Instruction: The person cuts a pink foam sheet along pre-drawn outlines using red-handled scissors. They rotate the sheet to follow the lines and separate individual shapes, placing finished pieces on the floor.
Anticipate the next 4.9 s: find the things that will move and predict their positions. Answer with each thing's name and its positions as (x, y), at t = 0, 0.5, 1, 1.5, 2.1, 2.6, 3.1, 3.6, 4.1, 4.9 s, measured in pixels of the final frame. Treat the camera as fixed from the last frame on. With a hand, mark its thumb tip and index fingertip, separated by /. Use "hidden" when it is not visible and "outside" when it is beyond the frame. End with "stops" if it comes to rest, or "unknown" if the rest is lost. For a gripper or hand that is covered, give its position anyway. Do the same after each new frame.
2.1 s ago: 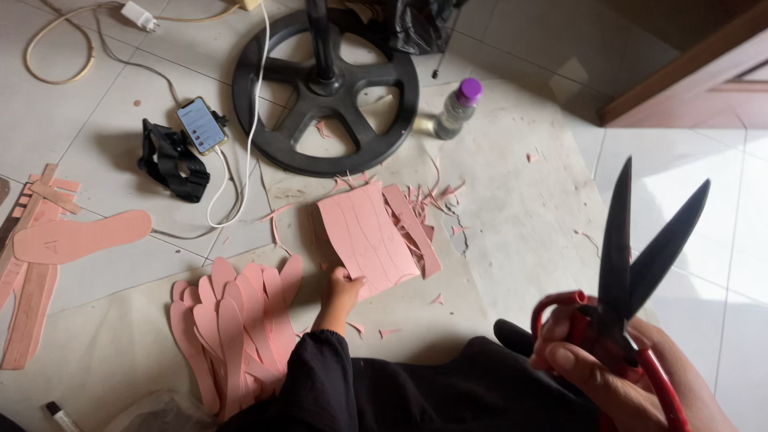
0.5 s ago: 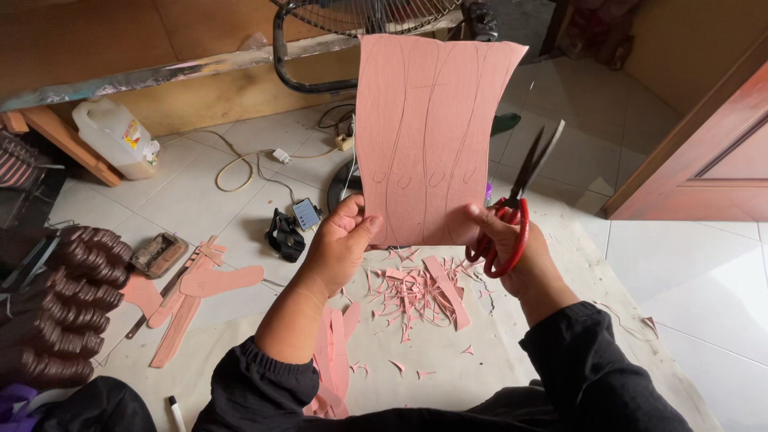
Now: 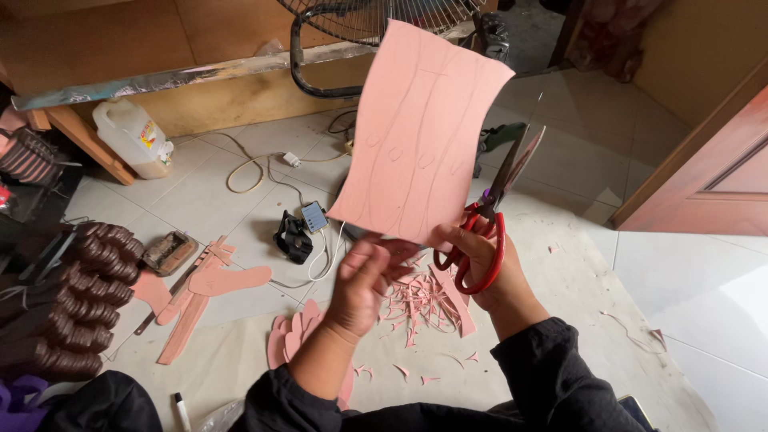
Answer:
pink foam sheet with drawn outlines: (418, 134) (386, 182) (349, 189) (383, 195) (385, 206) (387, 212) (380, 210) (382, 216) (382, 220) (380, 229)
red-handled scissors: (490, 204) (508, 216) (478, 241) (502, 241) (502, 236) (500, 240) (494, 241) (494, 245) (494, 247) (496, 239)
left hand: (377, 250)/(389, 234) (360, 261)/(399, 248) (384, 244)/(389, 226) (416, 250)/(427, 238) (422, 252)/(429, 234) (420, 256)/(434, 242) (423, 259)/(435, 243) (425, 257)/(439, 246) (429, 262)/(445, 250) (427, 265)/(445, 259)
right hand: (444, 226)/(446, 228) (475, 238)/(473, 232) (455, 255)/(455, 266) (481, 252)/(476, 267) (479, 253)/(477, 256) (476, 252)/(474, 253) (471, 250)/(476, 264) (476, 253)/(474, 270) (480, 247)/(478, 269) (480, 242)/(482, 277)

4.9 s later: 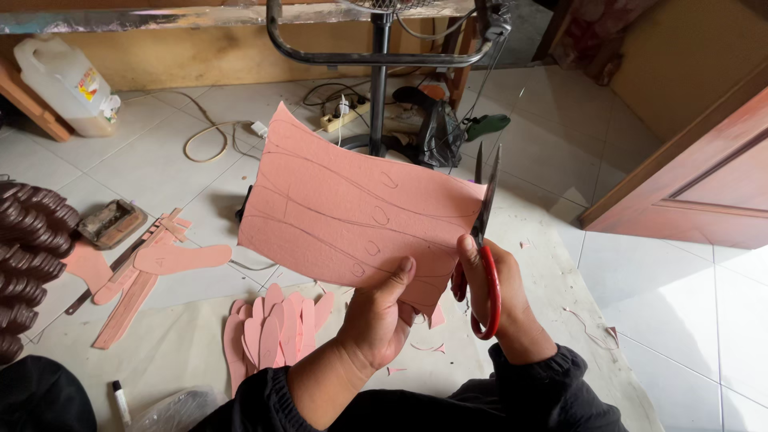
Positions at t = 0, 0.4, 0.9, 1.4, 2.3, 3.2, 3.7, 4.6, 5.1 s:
pink foam sheet with drawn outlines: (358, 216) (353, 195) (359, 183) (356, 174) (357, 179) (363, 187) (363, 187) (365, 194) (373, 204)
red-handled scissors: (479, 234) (486, 237) (488, 239) (489, 243) (476, 247) (470, 252) stops
left hand: (406, 258)/(425, 253) (396, 246)/(414, 239) (393, 242)/(401, 224) (388, 239)/(400, 225) (383, 241)/(392, 220) (381, 249)/(387, 221) (381, 246)/(388, 219) (376, 248)/(386, 224) (384, 255)/(396, 233)
right hand: (463, 237)/(460, 272) (469, 246)/(474, 278) (472, 252)/(474, 277) (472, 255)/(478, 284) (462, 252)/(468, 283) (459, 260)/(466, 286) stops

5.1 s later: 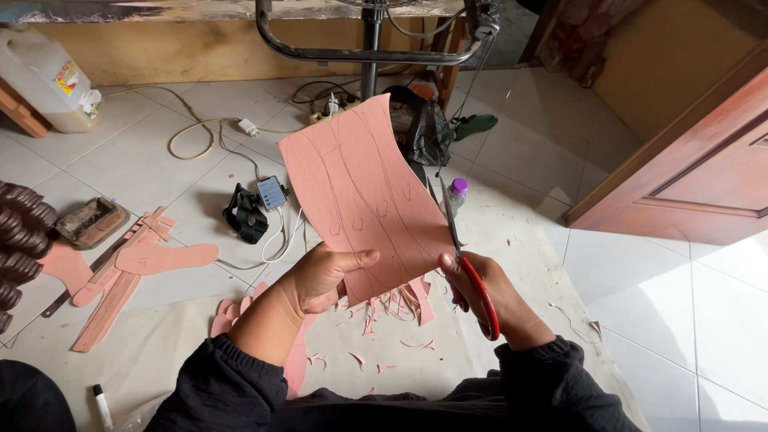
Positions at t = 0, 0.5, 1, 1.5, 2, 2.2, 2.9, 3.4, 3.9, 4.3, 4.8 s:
pink foam sheet with drawn outlines: (364, 200) (368, 197) (393, 247) (392, 248) (413, 267) (413, 268) (423, 273) stops
red-handled scissors: (456, 246) (461, 242) (464, 247) (453, 252) (474, 243) (470, 238) (477, 235) (465, 231) (462, 226) (456, 228) (459, 219)
left hand: (374, 252)/(386, 230) (377, 256)/(389, 234) (367, 237)/(381, 234) (362, 236)/(373, 235) (380, 248)/(389, 238) (384, 255)/(389, 243) (391, 258)/(403, 252) (387, 258)/(396, 251) (388, 258)/(399, 254) (385, 258)/(401, 254) (390, 262)/(403, 260)
right hand: (445, 254)/(452, 287) (452, 248)/(454, 279) (441, 275)/(444, 279) (443, 282)/(442, 273) (434, 271)/(440, 243) (440, 272)/(449, 253) (454, 268)/(449, 258) (452, 268)/(446, 264) stops

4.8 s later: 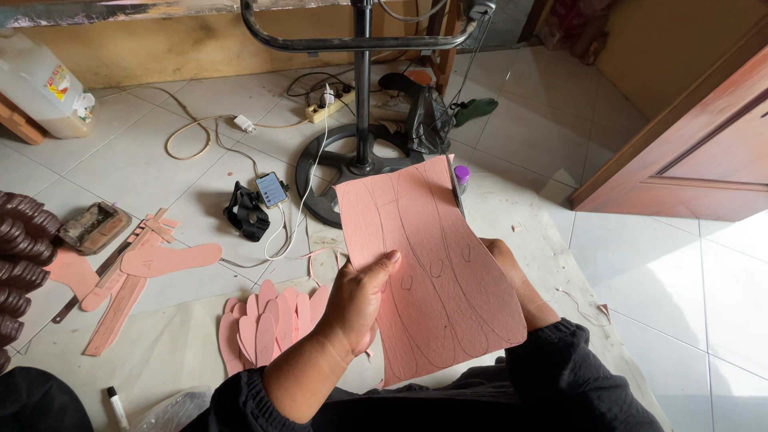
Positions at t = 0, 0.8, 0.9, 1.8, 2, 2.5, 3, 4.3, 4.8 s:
pink foam sheet with drawn outlines: (425, 266) (429, 276) (430, 278) (425, 272) (425, 273) (435, 284) (439, 283) (422, 284) (395, 271)
red-handled scissors: (461, 209) (473, 208) (475, 208) (464, 204) (464, 204) (480, 208) (476, 201) (481, 220) (474, 219)
left hand: (393, 256)/(406, 253) (398, 263)/(409, 260) (400, 263)/(409, 256) (394, 261)/(404, 256) (393, 260)/(403, 252) (404, 269)/(414, 261) (406, 270)/(416, 261) (392, 265)/(402, 250) (371, 255)/(385, 240)
right hand: (453, 256)/(450, 255) (450, 253)/(450, 244) (454, 253)/(453, 244) (450, 250)/(450, 249) (449, 249)/(450, 251) (460, 245)/(463, 235) (459, 249)/(457, 244) (472, 228)/(466, 246) (461, 235)/(465, 252)

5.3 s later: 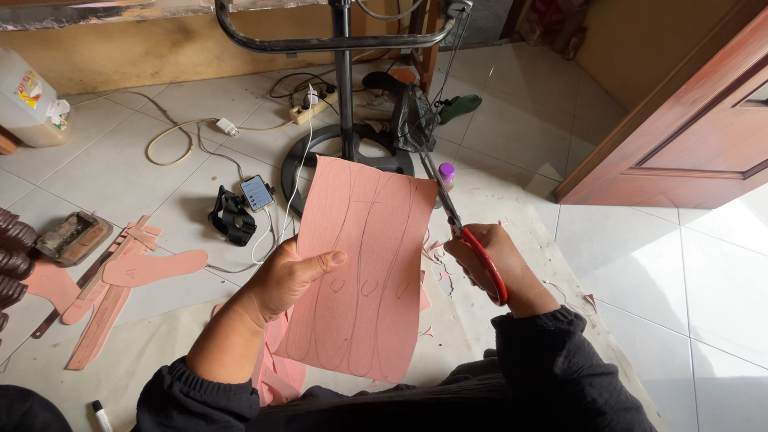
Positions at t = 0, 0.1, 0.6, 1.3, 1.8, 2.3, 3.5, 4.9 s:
pink foam sheet with drawn outlines: (359, 269) (355, 272) (367, 275) (339, 148) (269, 189) (245, 217) (257, 207) (242, 216)
red-handled scissors: (455, 222) (455, 221) (447, 226) (465, 217) (410, 252) (398, 257) (403, 243) (393, 246)
left hand: (340, 254)/(353, 236) (339, 258)/(352, 239) (356, 256)/(337, 221) (390, 243)/(395, 225) (369, 234)/(370, 219) (366, 236)/(371, 223) (354, 228)/(364, 217) (352, 229)/(363, 216)
right hand: (448, 241)/(454, 255) (449, 241)/(457, 256) (443, 250)/(438, 249) (429, 235)/(425, 242) (390, 272)/(384, 277) (375, 280)/(374, 282) (386, 248)/(387, 277) (379, 258)/(391, 293)

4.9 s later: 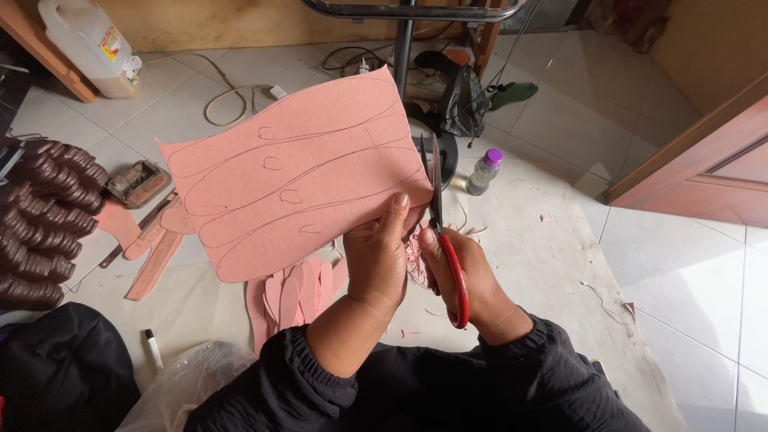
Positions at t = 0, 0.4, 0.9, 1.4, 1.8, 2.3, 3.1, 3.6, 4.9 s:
pink foam sheet with drawn outlines: (300, 173) (303, 168) (331, 122) (409, 93) (396, 104) (385, 109) (382, 104) (405, 103) (449, 114)
red-handled scissors: (437, 221) (435, 215) (447, 233) (447, 237) (448, 233) (450, 231) (452, 229) (453, 235) (455, 245)
left hand: (401, 197)/(412, 187) (398, 194)/(409, 184) (394, 198)/(404, 191) (421, 194)/(403, 161) (425, 197)/(408, 179) (423, 195)/(405, 180) (421, 196)/(403, 179) (420, 200)/(408, 175) (429, 218)/(411, 174)
right hand: (423, 230)/(428, 266) (425, 230)/(429, 265) (435, 254)/(436, 273) (425, 256)/(428, 264) (423, 258)/(428, 257) (423, 257)/(431, 257) (435, 241)/(444, 271) (437, 251)/(458, 279) (441, 255)/(456, 295)

